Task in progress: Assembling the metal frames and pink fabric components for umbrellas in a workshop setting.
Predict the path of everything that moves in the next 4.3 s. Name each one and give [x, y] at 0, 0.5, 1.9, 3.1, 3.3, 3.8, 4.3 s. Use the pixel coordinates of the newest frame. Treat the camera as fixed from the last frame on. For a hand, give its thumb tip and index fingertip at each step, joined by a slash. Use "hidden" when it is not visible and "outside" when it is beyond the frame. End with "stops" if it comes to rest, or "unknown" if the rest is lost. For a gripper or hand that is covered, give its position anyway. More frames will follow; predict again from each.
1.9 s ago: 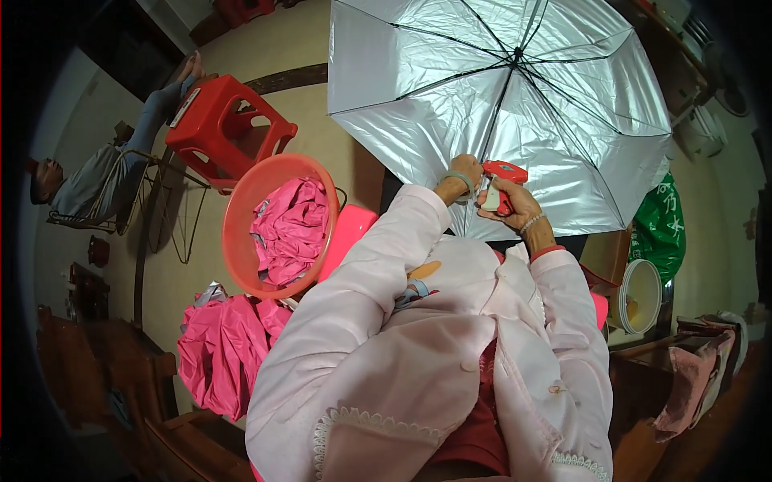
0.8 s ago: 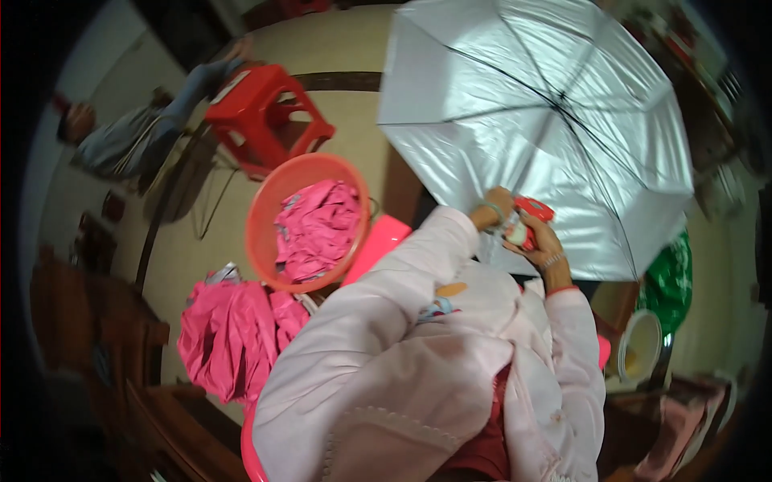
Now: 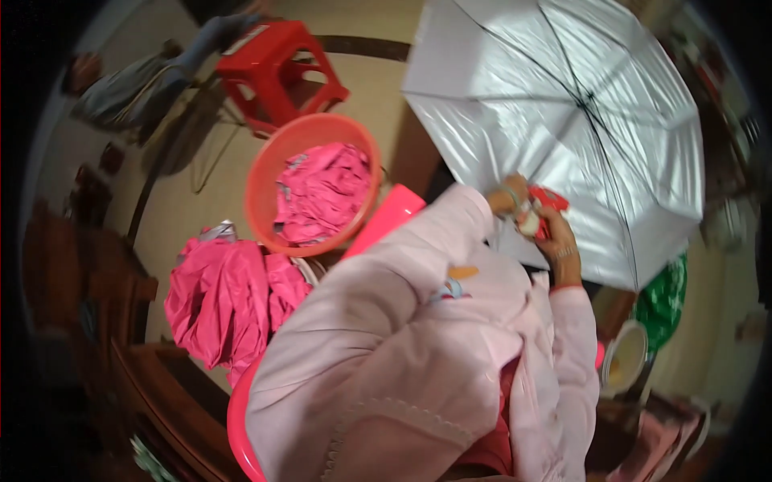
open silver-lined umbrella: [569, 123] [574, 127] [576, 123] [569, 112] [574, 111] [572, 106] [575, 114]
left hand: [521, 210]/[516, 197] [522, 195]/[519, 197] [516, 200]/[515, 199] [524, 201]/[519, 195] stops

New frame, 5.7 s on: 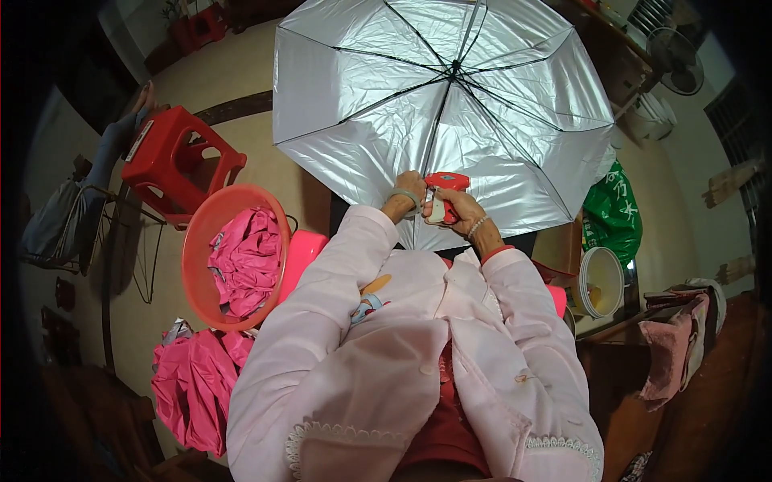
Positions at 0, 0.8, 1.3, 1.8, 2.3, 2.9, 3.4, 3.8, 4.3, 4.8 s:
red tagging gun: [445, 192] [446, 192] [446, 191] [444, 190] [445, 191] [444, 190] [443, 190] [466, 166] [509, 158] [497, 173]
right hand: [439, 191]/[429, 193] [439, 193]/[430, 193] [439, 193]/[429, 194] [438, 195]/[428, 193] [439, 197]/[431, 193] [437, 195]/[434, 195] [435, 193]/[430, 194] [460, 175]/[463, 172] [510, 171]/[517, 162] [491, 176]/[485, 176]

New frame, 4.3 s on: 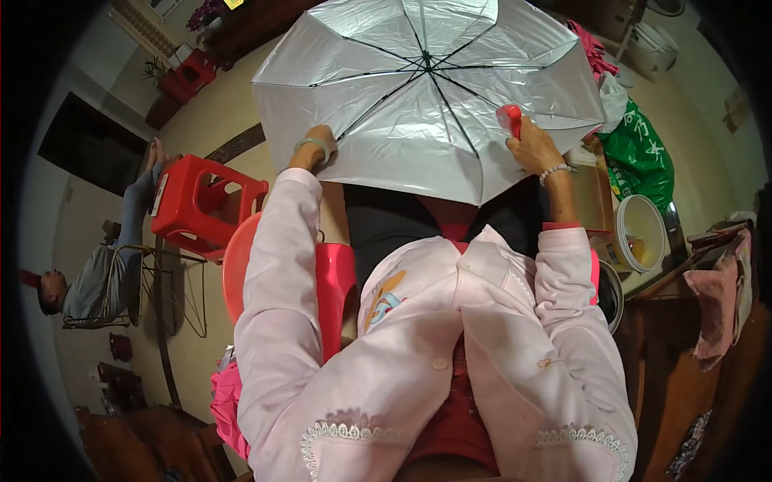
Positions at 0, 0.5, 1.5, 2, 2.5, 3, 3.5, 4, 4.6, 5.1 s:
red tagging gun: [511, 123] [505, 141] [498, 151] [480, 153] [467, 133] [457, 158] [455, 165] stops
left hand: [332, 147]/[328, 148] [343, 141]/[338, 136] [444, 161]/[435, 155] [433, 160]/[426, 157] [426, 162]/[424, 163] [426, 167]/[429, 163] [429, 166]/[430, 164] [430, 166]/[430, 164] [437, 181]/[431, 177] [431, 175]/[429, 173]
right hand: [514, 136]/[521, 125] [499, 146]/[494, 147] [488, 152]/[483, 149] [471, 158]/[467, 157] [454, 137]/[450, 137] [445, 164]/[444, 160] [444, 172]/[442, 171] stops

